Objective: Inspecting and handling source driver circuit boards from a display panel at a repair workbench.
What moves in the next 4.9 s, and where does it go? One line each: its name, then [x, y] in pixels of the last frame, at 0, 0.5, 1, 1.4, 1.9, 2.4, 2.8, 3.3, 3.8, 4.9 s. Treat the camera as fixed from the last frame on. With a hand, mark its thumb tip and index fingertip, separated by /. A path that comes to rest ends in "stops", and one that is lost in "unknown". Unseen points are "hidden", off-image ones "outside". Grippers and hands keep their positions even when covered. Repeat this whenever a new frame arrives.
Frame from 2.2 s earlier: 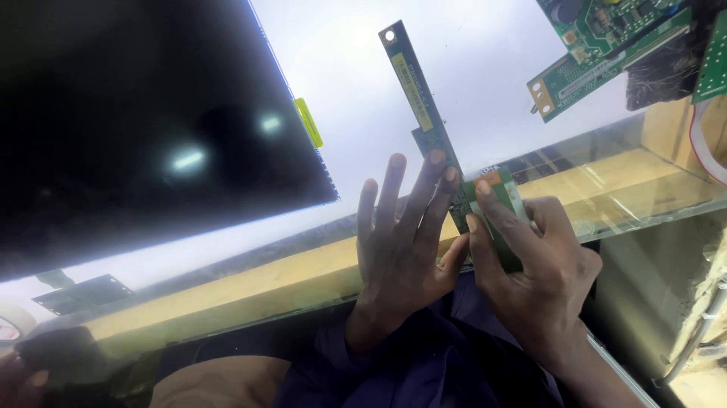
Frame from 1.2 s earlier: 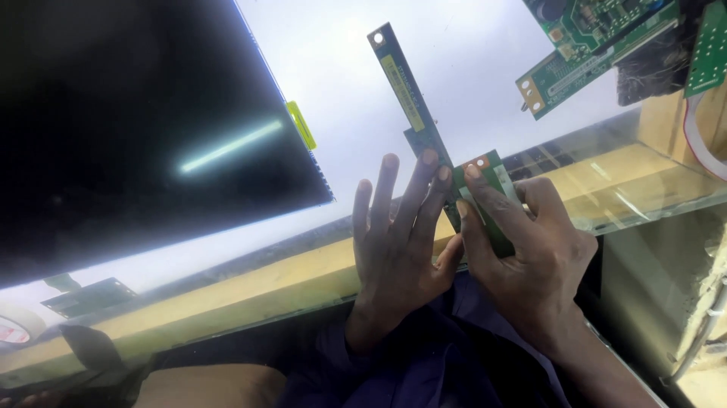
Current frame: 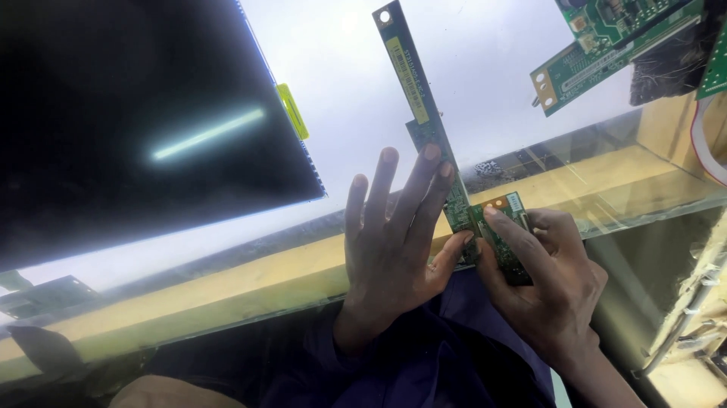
small green circuit board with copper corner: [504, 238] [500, 236] [502, 237] [498, 230] [497, 225] [495, 222] [498, 229] [497, 227] [498, 222] [495, 216]
right hand: [486, 232]/[491, 212] [481, 229]/[481, 209] [481, 229]/[480, 207] [476, 223]/[477, 201] [475, 218]/[474, 196] [473, 216]/[472, 192] [478, 225]/[476, 201] [474, 221]/[475, 198] [474, 216]/[474, 192] [472, 208]/[473, 184]

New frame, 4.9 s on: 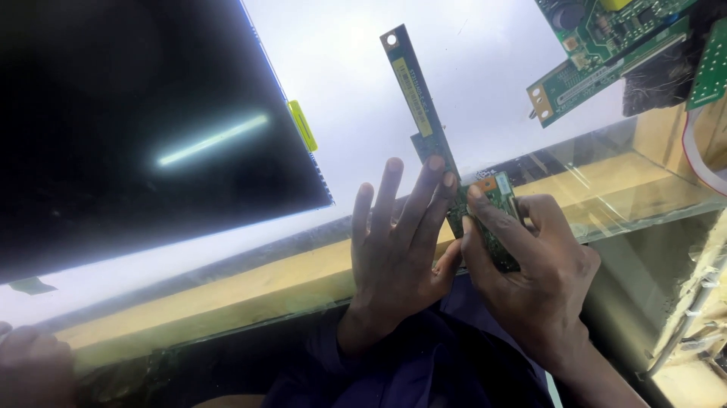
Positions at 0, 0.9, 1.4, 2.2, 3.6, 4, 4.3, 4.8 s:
long narrow green circuit board with yellow label: [448, 181] [449, 182] [448, 181] [453, 186] [487, 260] [500, 275] outside hidden
small green circuit board with copper corner: [495, 222] [497, 221] [496, 218] [503, 230] [597, 363] [540, 319] outside outside
left hand: [470, 236]/[450, 178] [469, 236]/[450, 179] [470, 233]/[450, 179] [477, 237]/[455, 180] [508, 292]/[484, 236] [532, 313]/[505, 263] outside unknown
right hand: [473, 215]/[473, 192] [475, 214]/[473, 191] [475, 213]/[475, 188] [484, 225]/[488, 199] [588, 381]/[602, 307] [523, 332]/[519, 312] outside outside

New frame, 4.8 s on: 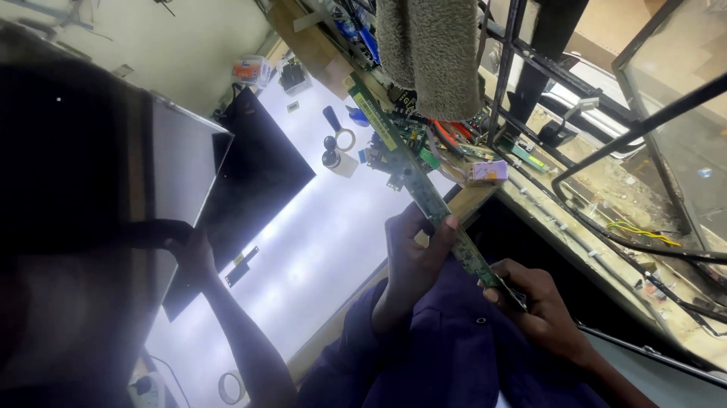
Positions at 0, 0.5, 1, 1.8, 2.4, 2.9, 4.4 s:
long narrow green circuit board with yellow label: [429, 202] [417, 215] [417, 217] [415, 237] [411, 235] [405, 240] [391, 217]
small green circuit board with copper corner: [511, 295] [561, 306] [580, 304] [585, 316] [573, 310] [560, 306] [448, 240]
left hand: [453, 215]/[446, 234] [406, 188]/[386, 226] [401, 179]/[391, 221] [395, 204]/[400, 223] [388, 200]/[391, 235] [382, 215]/[372, 253] [402, 221]/[381, 205]
right hand: [487, 290]/[483, 294] [523, 312]/[523, 318] [539, 315]/[528, 320] [546, 329]/[538, 340] [535, 327]/[535, 334] [522, 318]/[521, 327] [435, 244]/[442, 239]

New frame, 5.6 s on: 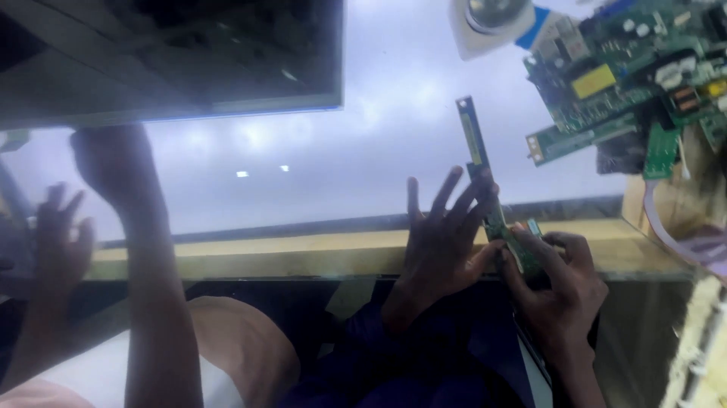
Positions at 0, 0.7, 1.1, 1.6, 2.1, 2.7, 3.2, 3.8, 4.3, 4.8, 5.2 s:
small green circuit board with copper corner: [526, 249] [533, 252] [528, 249] [526, 246] [526, 246] [527, 245] [526, 239] [525, 236] [529, 220] [524, 257] [528, 260]
left hand: [505, 244]/[495, 187] [504, 236]/[499, 186] [504, 234]/[497, 187] [505, 234]/[497, 187] [507, 232]/[499, 189] [508, 231]/[499, 187] [506, 227]/[499, 187] [506, 230]/[499, 187] [505, 229]/[499, 188] [501, 235]/[499, 187] [504, 236]/[501, 187]
right hand: [506, 249]/[520, 228] [518, 238]/[523, 224] [516, 236]/[521, 220] [516, 236]/[522, 219] [516, 237]/[521, 218] [519, 235]/[521, 216] [514, 230]/[520, 212] [514, 227]/[520, 210] [519, 207]/[525, 193] [536, 257]/[535, 240] [515, 253]/[521, 234]

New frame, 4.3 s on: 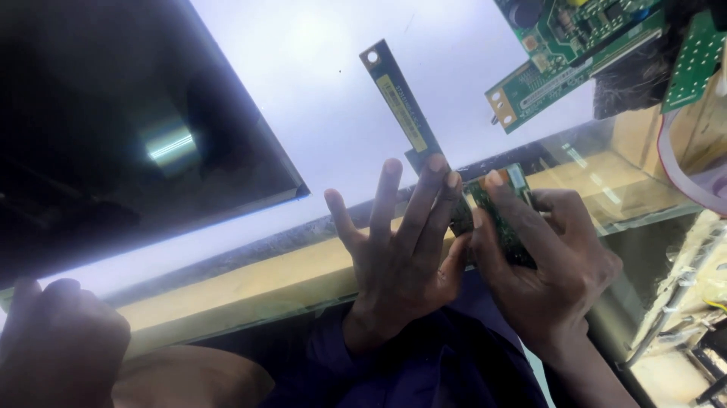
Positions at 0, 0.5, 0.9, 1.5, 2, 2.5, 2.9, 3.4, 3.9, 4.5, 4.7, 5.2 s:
small green circuit board with copper corner: [504, 216] [506, 263] [509, 255] [504, 245] [502, 245] [504, 249] [505, 248] [503, 241] [501, 234] stops
left hand: [473, 226]/[454, 177] [467, 225]/[453, 173] [472, 225]/[455, 172] [472, 222]/[455, 174] [468, 224]/[455, 175] [469, 225]/[457, 173] [471, 224]/[458, 174] [469, 227]/[457, 174] [469, 225]/[458, 174] [472, 224]/[460, 176] [469, 238]/[445, 191] [476, 227]/[464, 177]
right hand: [487, 195]/[492, 178] [523, 263]/[514, 232] [490, 244]/[493, 224] [485, 235]/[487, 215] [485, 233]/[484, 212] [486, 237]/[485, 215] [489, 234]/[486, 214] [482, 231]/[483, 208] [480, 224]/[479, 198] stops

